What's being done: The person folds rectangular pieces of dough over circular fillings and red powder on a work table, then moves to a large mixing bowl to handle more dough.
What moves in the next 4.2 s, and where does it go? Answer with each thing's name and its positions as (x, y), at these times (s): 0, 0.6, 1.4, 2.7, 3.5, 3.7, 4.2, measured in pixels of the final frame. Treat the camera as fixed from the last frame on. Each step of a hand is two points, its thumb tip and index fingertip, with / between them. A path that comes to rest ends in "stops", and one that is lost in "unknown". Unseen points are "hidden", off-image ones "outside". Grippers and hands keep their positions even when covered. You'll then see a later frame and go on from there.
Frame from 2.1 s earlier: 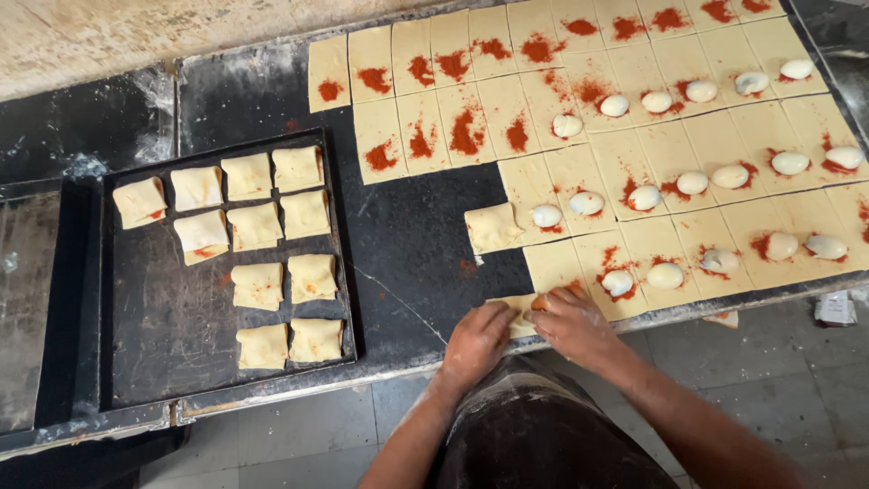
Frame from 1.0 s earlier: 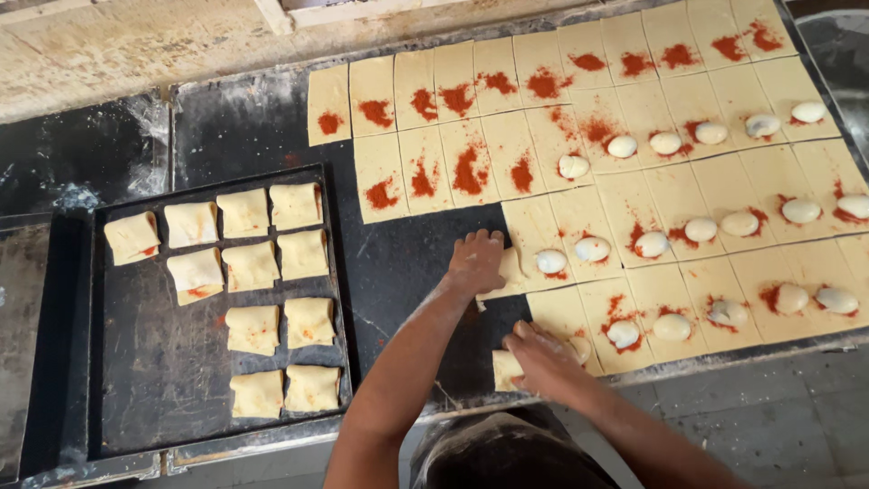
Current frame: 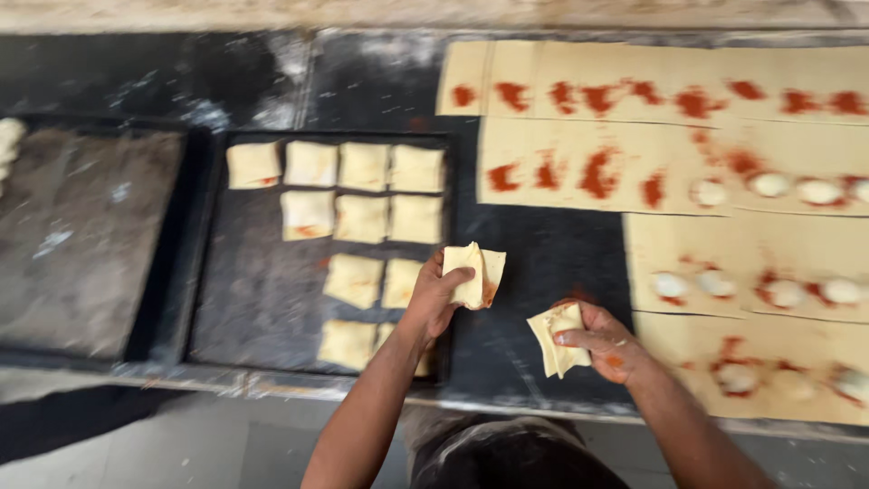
folded dough parcel: (472, 276) (250, 363) (241, 359) (196, 361) stops
folded dough parcel: (559, 338) (282, 367) (263, 361) stops
dough rectangle with red powder: (661, 261) (661, 261) (661, 261) (661, 261) (629, 264) (625, 265) (642, 276)
boiled egg half: (668, 285) hidden hidden (659, 284) (626, 288) stops
left hand: (470, 270)/(465, 251) (248, 373)/(262, 343) (244, 369)/(263, 332) (554, 269)/(557, 254) (612, 230)/(596, 218) (601, 227)/(591, 216) (630, 248)/(625, 236)
right hand: (557, 336)/(551, 316) (301, 379)/(297, 352) (299, 368)/(287, 329) (653, 299)/(666, 278) (629, 304)/(629, 276) (636, 277)/(639, 251) (634, 249)/(629, 223)

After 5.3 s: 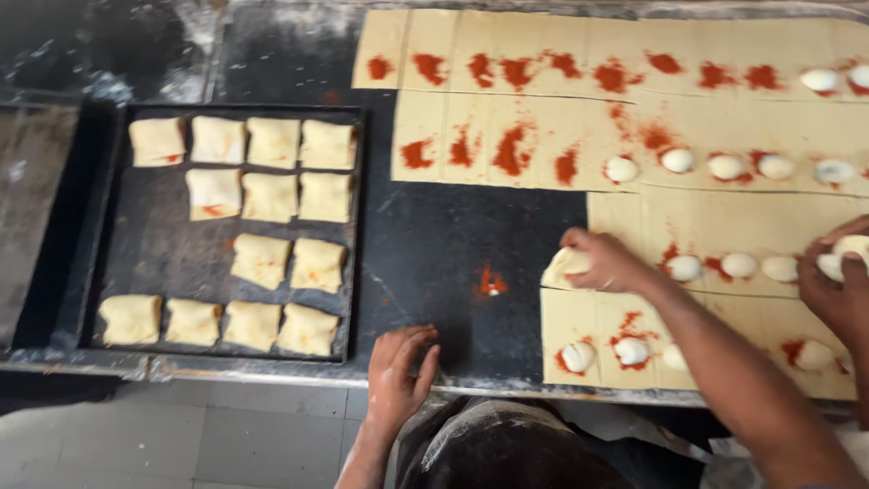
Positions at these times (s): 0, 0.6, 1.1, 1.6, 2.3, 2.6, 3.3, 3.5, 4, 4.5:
dough rectangle with red powder: (565, 269) (275, 282) (220, 290) (201, 276) stops
dough rectangle with red powder: (572, 336) (572, 336) (572, 336) (572, 336) (579, 319) (607, 327) (593, 345) (578, 347) (615, 351) (351, 256)
boiled egg half: (577, 356) (577, 356) (577, 356) (577, 356) (577, 344) (596, 348) hidden hidden hidden hidden
left hand: (434, 348)/(431, 332) (256, 385)/(244, 370) (259, 384)/(250, 372) (450, 313)/(456, 301) (564, 278)/(565, 263) (605, 282)/(608, 281) (578, 387)/(591, 377) (558, 387)/(572, 375) (376, 379)/(378, 363) (214, 388)/(205, 374)
right hand: (566, 281)/(563, 251) (292, 295)/(288, 269) (237, 304)/(230, 265) (517, 318)/(526, 295) (567, 360)/(570, 330) (615, 307)/(623, 283) (612, 371)/(602, 348) (589, 365)/(579, 317) (607, 351)/(611, 325) (360, 261)/(357, 239)

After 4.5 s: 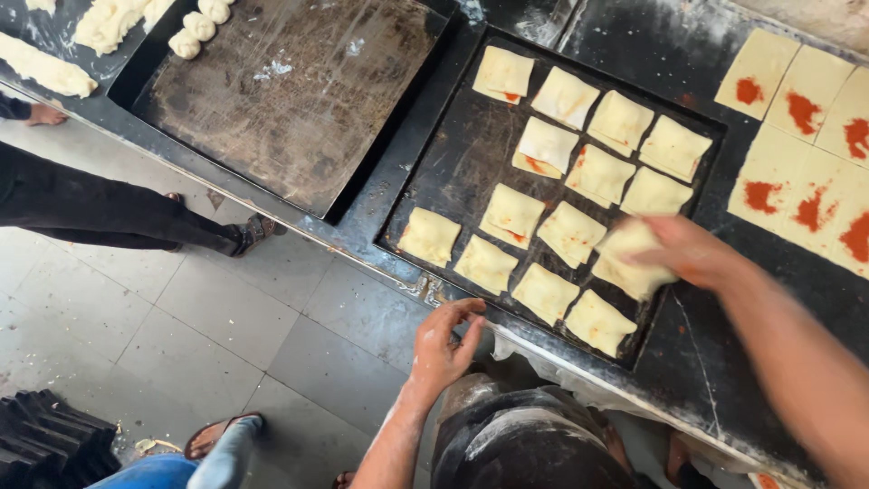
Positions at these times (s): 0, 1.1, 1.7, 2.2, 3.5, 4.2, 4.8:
dough rectangle with red powder: (630, 253) (455, 169) stops
dough rectangle with red powder: outside outside outside outside outside outside (856, 476)
boiled egg half: outside outside outside outside (854, 469) hidden hidden
left hand: (480, 319)/(479, 302) (469, 326)/(466, 308) (679, 400)/(683, 384) (850, 419)/(842, 411) outside outside (818, 448)/(823, 429)
right hand: (627, 261)/(618, 234) (513, 256)/(518, 235) (797, 415)/(817, 393) outside (863, 451)/(861, 432) outside (842, 480)/(837, 443)

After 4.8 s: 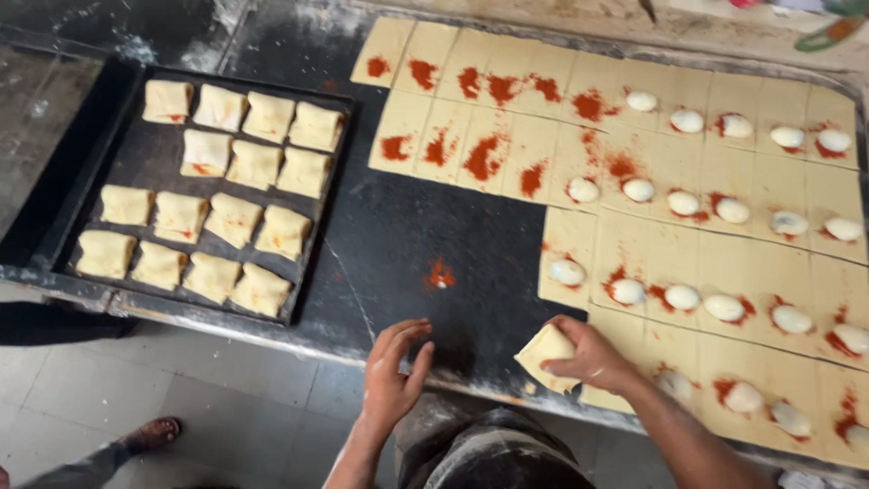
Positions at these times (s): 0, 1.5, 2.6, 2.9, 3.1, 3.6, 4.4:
left hand: (429, 344)/(424, 327) (320, 289)/(326, 277) outside/(867, 54) outside outside outside outside
right hand: (542, 365)/(540, 335) (424, 250)/(428, 231) (769, 392)/(778, 374) (775, 450)/(777, 433) (822, 469)/(811, 453) outside outside

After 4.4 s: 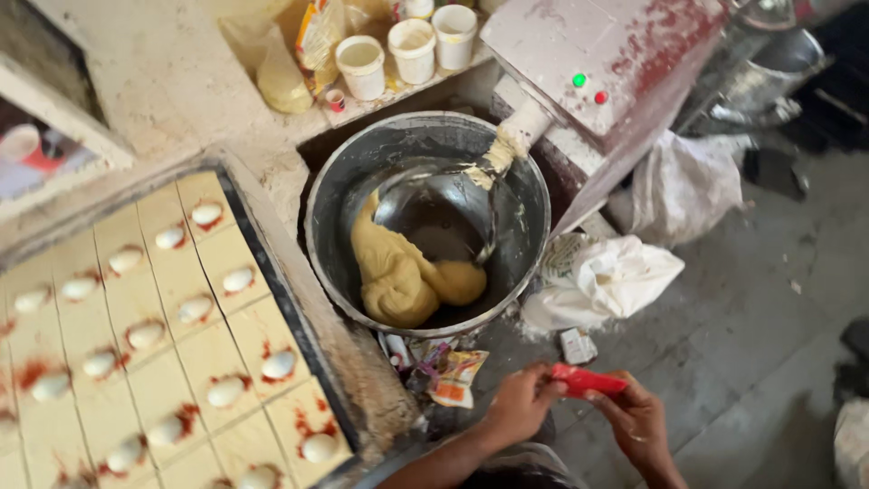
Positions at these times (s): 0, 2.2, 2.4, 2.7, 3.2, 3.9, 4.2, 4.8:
red plastic dough scraper: (587, 380) outside stops
left hand: (565, 386)/(555, 371) outside outside (197, 210)/(187, 193) (619, 322)/(631, 301) (739, 373)/(747, 347) (605, 304)/(600, 313) (565, 347)/(560, 345)

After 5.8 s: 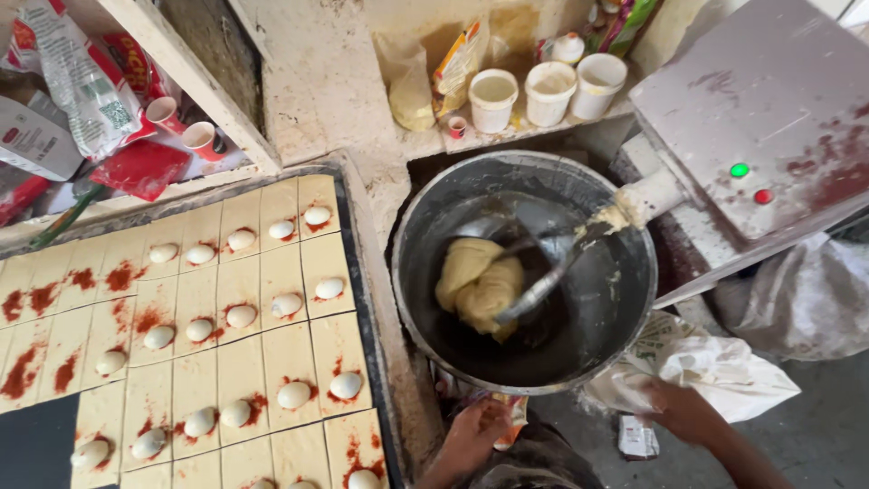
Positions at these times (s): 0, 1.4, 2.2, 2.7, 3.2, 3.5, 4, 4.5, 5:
lump of yellow dough: hidden hidden (495, 353) (557, 350) (594, 324) (535, 387) (638, 344) (512, 388) (526, 380)
left hand: (506, 421)/(503, 414) (478, 415)/(473, 412) (492, 349)/(504, 331) (539, 339)/(530, 337) (552, 356)/(540, 340) (513, 364)/(516, 362) (599, 400)/(576, 361) (498, 362)/(510, 357) (483, 366)/(503, 360)
right hand: (652, 416)/(662, 399) (476, 356)/(463, 336) (490, 400)/(490, 344) (603, 376)/(595, 332) (619, 330)/(595, 331) (634, 355)/(605, 362) (637, 358)/(628, 333) (535, 455)/(530, 414) (519, 415)/(521, 358)

